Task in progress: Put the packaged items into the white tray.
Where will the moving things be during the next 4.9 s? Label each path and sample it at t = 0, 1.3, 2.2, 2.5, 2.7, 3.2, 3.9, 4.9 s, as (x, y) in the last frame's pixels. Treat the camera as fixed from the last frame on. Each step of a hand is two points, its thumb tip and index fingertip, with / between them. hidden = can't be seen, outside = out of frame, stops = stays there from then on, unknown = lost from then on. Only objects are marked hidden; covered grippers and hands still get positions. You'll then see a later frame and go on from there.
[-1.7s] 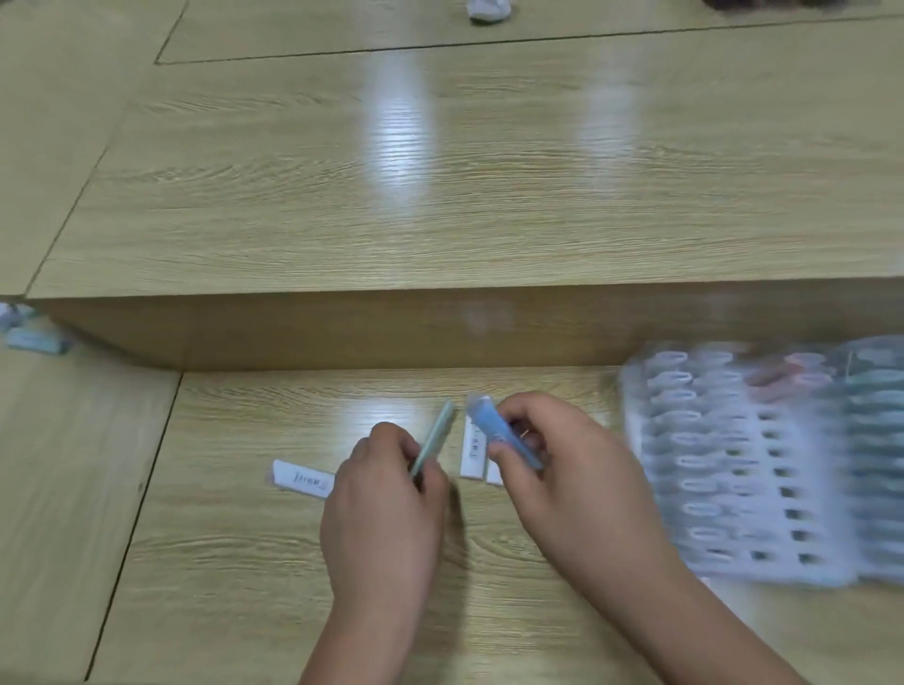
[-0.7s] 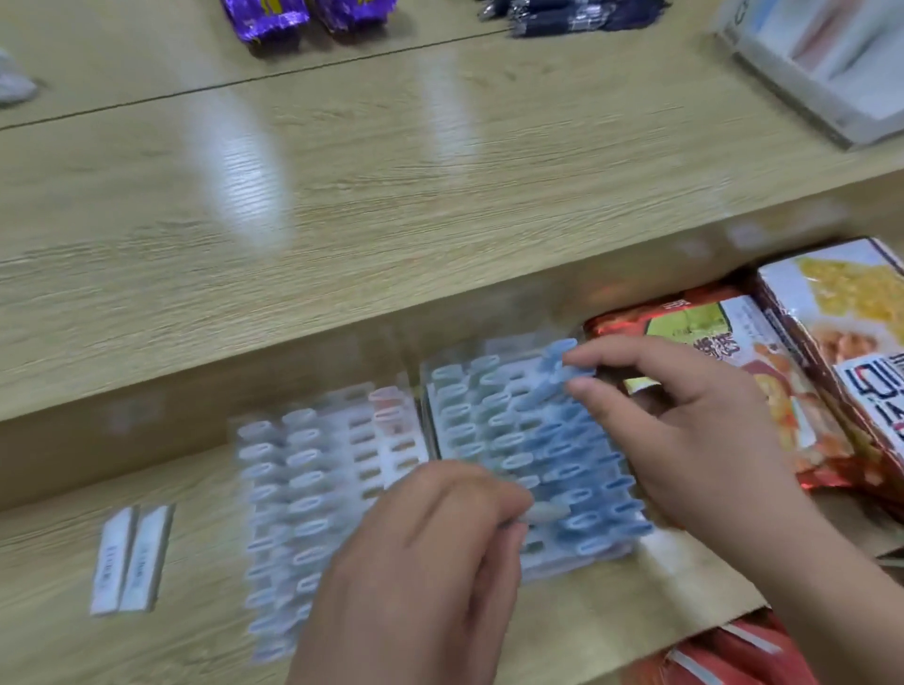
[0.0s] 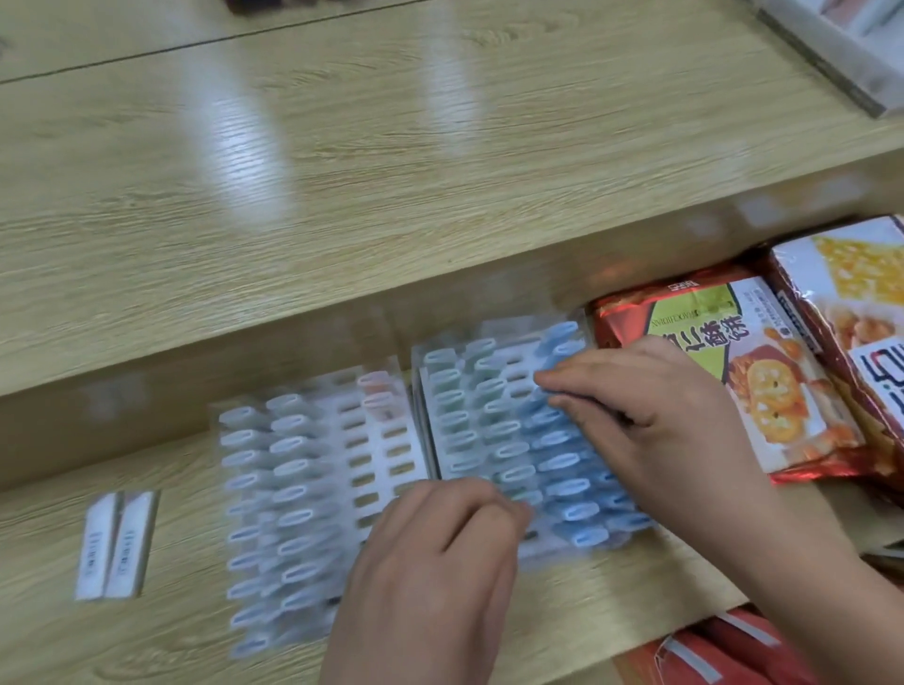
white packaged eraser: (96, 547) (96, 547) outside (111, 602) (218, 630) (292, 635) (305, 603) hidden
white packaged eraser: (130, 544) (130, 544) (107, 536) (328, 534) (342, 548) (365, 558) (318, 401) hidden
left hand: (513, 517)/(522, 514) outside outside (111, 637)/(89, 602) (212, 666)/(204, 651) (298, 639)/(301, 622) (280, 615)/(292, 579) outside
right hand: (556, 392)/(536, 378) (6, 605)/(16, 536) (59, 558)/(57, 528) (338, 516)/(342, 502) (358, 549)/(345, 541) (384, 561)/(377, 562) (339, 392)/(325, 390) outside

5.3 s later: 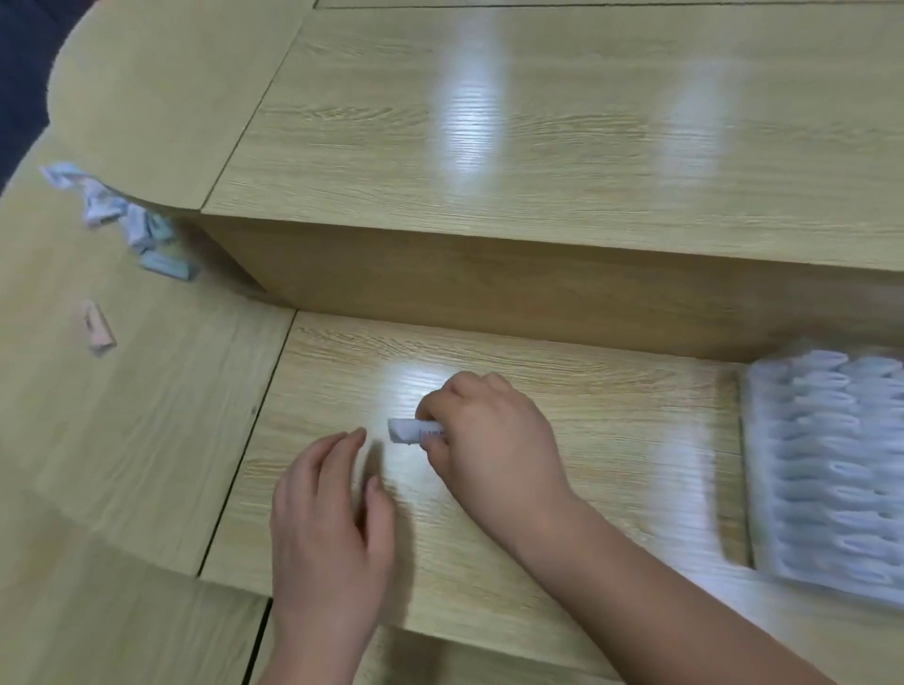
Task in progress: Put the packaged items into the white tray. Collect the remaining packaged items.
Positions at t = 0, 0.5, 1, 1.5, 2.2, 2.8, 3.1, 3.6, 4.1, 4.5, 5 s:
white packaged eraser: (415, 431) outside outside outside hidden hidden hidden hidden hidden hidden hidden
bunch of white packaged erasers: (107, 206) (107, 206) (107, 206) (107, 206) (107, 206) (107, 206) (107, 206) (107, 206) (107, 206) (107, 206) (110, 180)
left hand: (372, 481)/(358, 437) (763, 469)/(749, 402) outside outside/(892, 378) outside unknown
right hand: (432, 450)/(428, 437) outside outside outside outside unknown

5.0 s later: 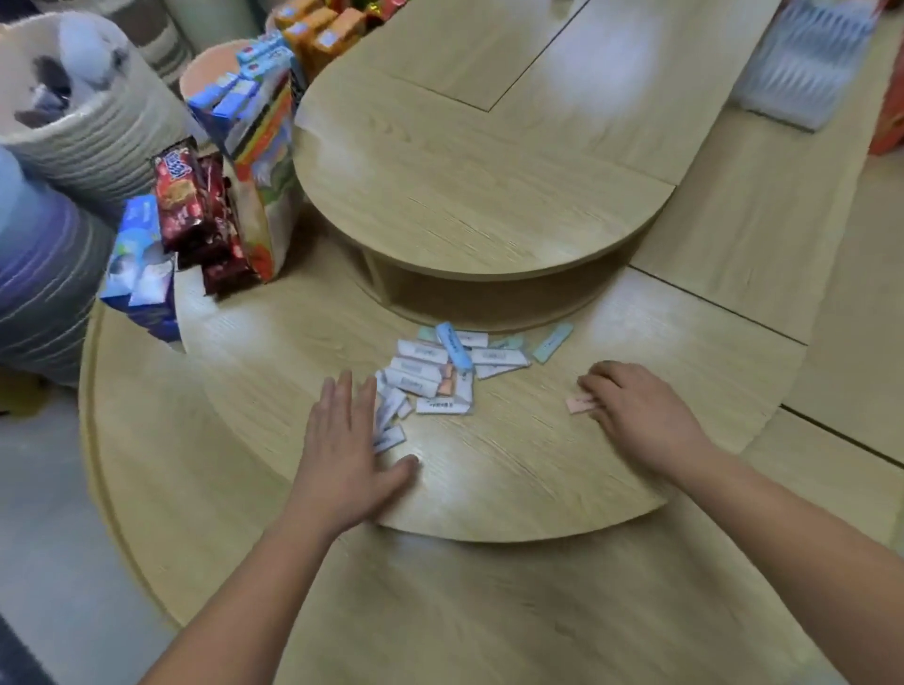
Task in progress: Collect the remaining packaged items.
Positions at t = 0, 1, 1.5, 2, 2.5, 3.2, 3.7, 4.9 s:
bunch of white packaged erasers: (407, 388) (411, 389) (423, 376) (436, 379) (436, 388) (439, 389) (441, 380) (412, 418)
bunch of pink, blue and white packaged erasers: (582, 403) (493, 381) (495, 387) (501, 375) (463, 358) (485, 368) (487, 380) (519, 372)
left hand: (416, 458)/(367, 377) (373, 419)/(368, 418) (394, 368)/(408, 347) (425, 377)/(430, 351) (450, 410)/(435, 343) (443, 414)/(439, 351) (433, 405)/(428, 359) (394, 441)/(424, 387)
right hand: (592, 410)/(588, 381) (491, 384)/(500, 356) (497, 390)/(504, 368) (518, 381)/(507, 347) (469, 361)/(460, 332) (475, 373)/(486, 351) (463, 396)/(488, 362) (520, 374)/(520, 353)

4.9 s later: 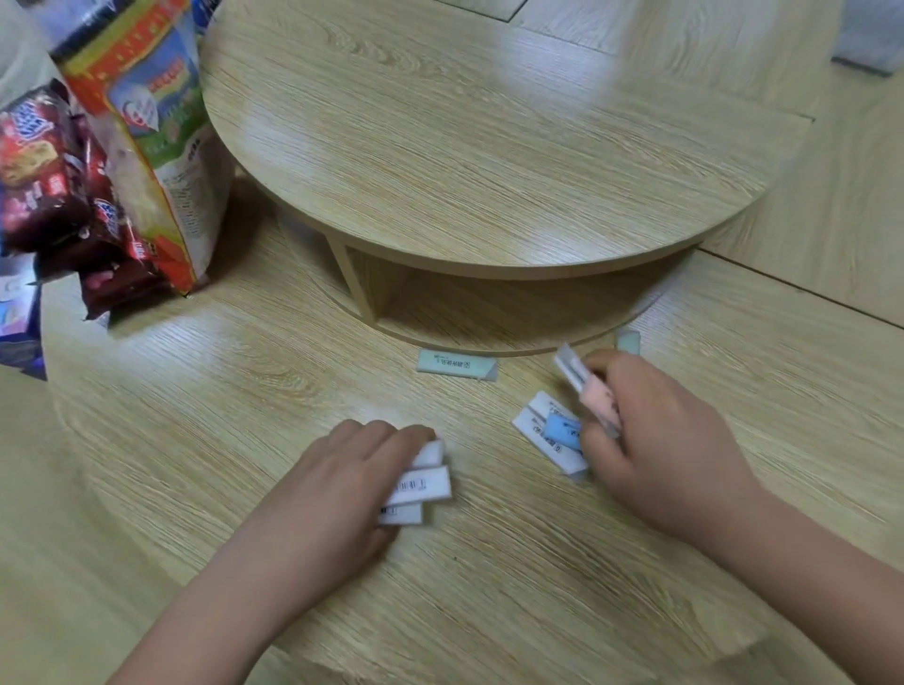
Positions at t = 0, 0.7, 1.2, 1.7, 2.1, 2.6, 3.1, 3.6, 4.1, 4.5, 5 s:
bunch of white packaged erasers: (415, 484) (447, 410) (416, 365) (434, 378) (378, 345) (480, 368) (466, 378) (490, 417) (658, 674) hidden hidden
bunch of pink, blue and white packaged erasers: (579, 414) (528, 420) (544, 426) (515, 435) (442, 410) (630, 340) (605, 333) (616, 380) outside hidden hidden
left hand: (394, 530)/(435, 445) (437, 422)/(463, 354) (419, 394)/(426, 334) (438, 405)/(444, 342) (388, 378)/(392, 309) (456, 401)/(480, 338) (455, 398)/(462, 331) (495, 449)/(492, 371) outside/(692, 570) unknown
right hand: (586, 419)/(580, 384) (538, 427)/(551, 408) (546, 422)/(557, 409) (506, 449)/(526, 424) (436, 425)/(461, 390) (620, 361)/(652, 349) (595, 345)/(637, 332) (616, 399)/(636, 376) outside unknown

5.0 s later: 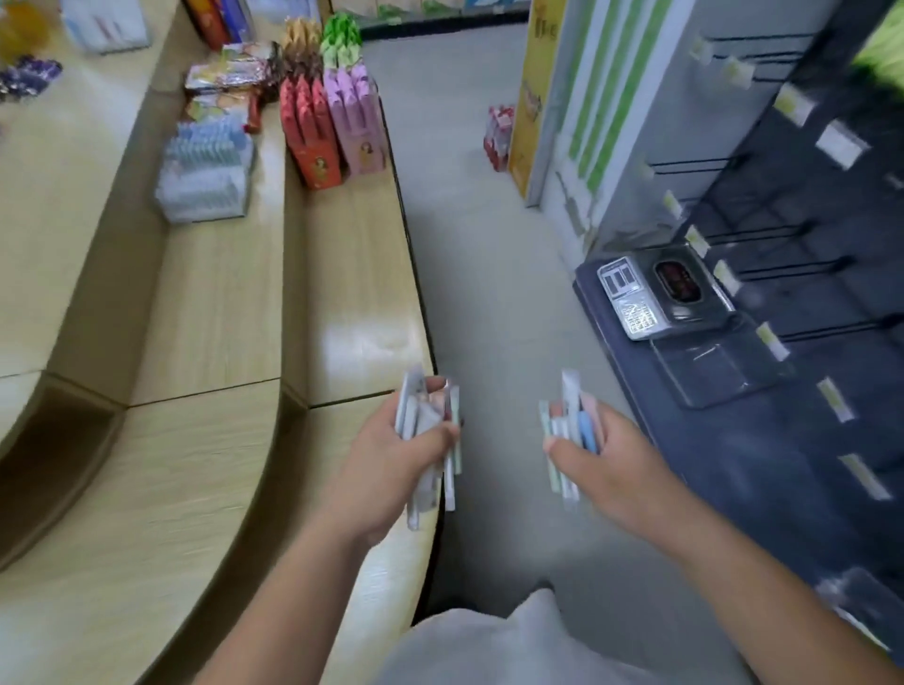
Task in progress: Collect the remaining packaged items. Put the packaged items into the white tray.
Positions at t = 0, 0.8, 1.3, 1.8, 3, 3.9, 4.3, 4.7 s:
bunch of white packaged erasers: (427, 441) (346, 186) (256, 166) (192, 244) (198, 258) stops
bunch of pink, blue and white packaged erasers: (572, 435) (442, 154) (290, 125) (203, 226) (214, 246) stops
white packaged eraser: hidden hidden hidden hidden (184, 283) (156, 147) (163, 155) (173, 162)
white packaged eraser: hidden hidden hidden hidden (170, 256) (163, 156) (171, 162) (177, 173)
left hand: (453, 429)/(453, 389) (359, 169)/(346, 154) (255, 149)/(228, 149) (206, 237)/(193, 236) (187, 277)/(182, 294) (156, 150)/(149, 146) (170, 159)/(160, 152) (175, 163)/(178, 165)
right hand: (547, 438)/(551, 439) (426, 149)/(432, 154) (286, 126)/(292, 121) (210, 222)/(207, 220) (183, 254)/(177, 247) (167, 157)/(163, 149) (176, 159)/(174, 163) (185, 167)/(178, 174)

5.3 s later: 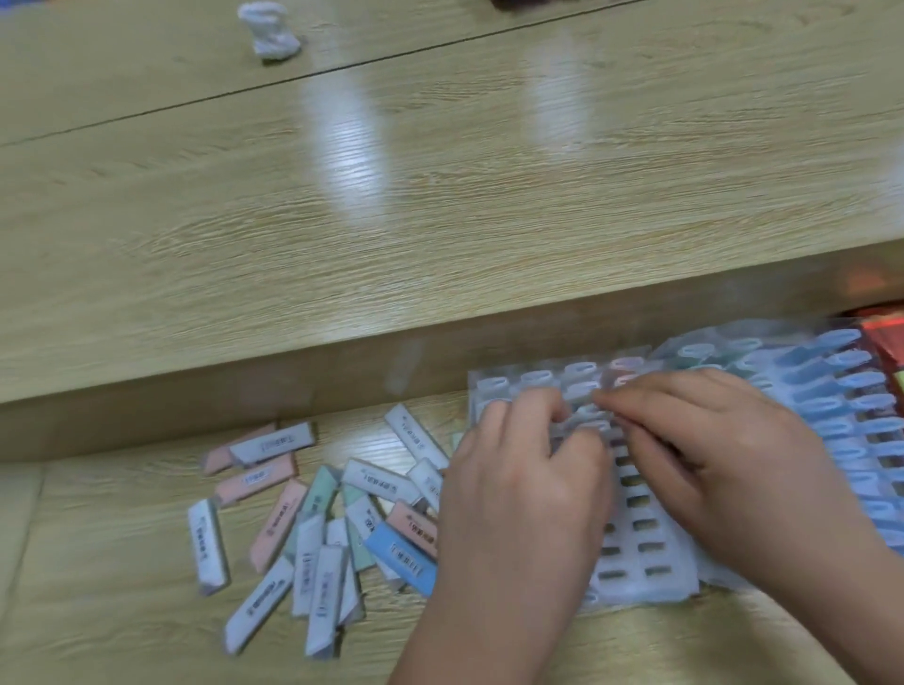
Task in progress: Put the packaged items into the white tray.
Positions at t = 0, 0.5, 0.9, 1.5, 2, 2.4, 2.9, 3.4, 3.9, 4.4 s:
white packaged eraser: hidden (274, 575) (294, 511) (616, 455) (604, 479) (599, 482) hidden hidden hidden hidden
white packaged eraser: (381, 482) (361, 476) (314, 466) (664, 434) (611, 451) (591, 453) hidden hidden hidden hidden
white packaged eraser: hidden hidden hidden (253, 598) (253, 598) (253, 598) (253, 598) (238, 592) (236, 569) (551, 514)
white packaged eraser: hidden hidden hidden (343, 568) (343, 568) (343, 568) (343, 568) (346, 535) (325, 535) (682, 449)
left hand: (588, 459)/(580, 456) (302, 555)/(288, 537) (310, 513)/(293, 517) (620, 469)/(636, 445) (600, 489)/(598, 473) (598, 494)/(596, 477) (464, 512)/(478, 468) (267, 597)/(233, 594) (250, 576)/(235, 569) (521, 531)/(517, 519)
right hand: (635, 419)/(603, 395) (432, 545)/(406, 509) (335, 477)/(327, 458) (680, 449)/(685, 424) (636, 455)/(623, 444) (641, 468)/(606, 448) (571, 479)/(528, 454) (306, 667)/(337, 592) (334, 581)/(336, 563) (750, 464)/(737, 390)

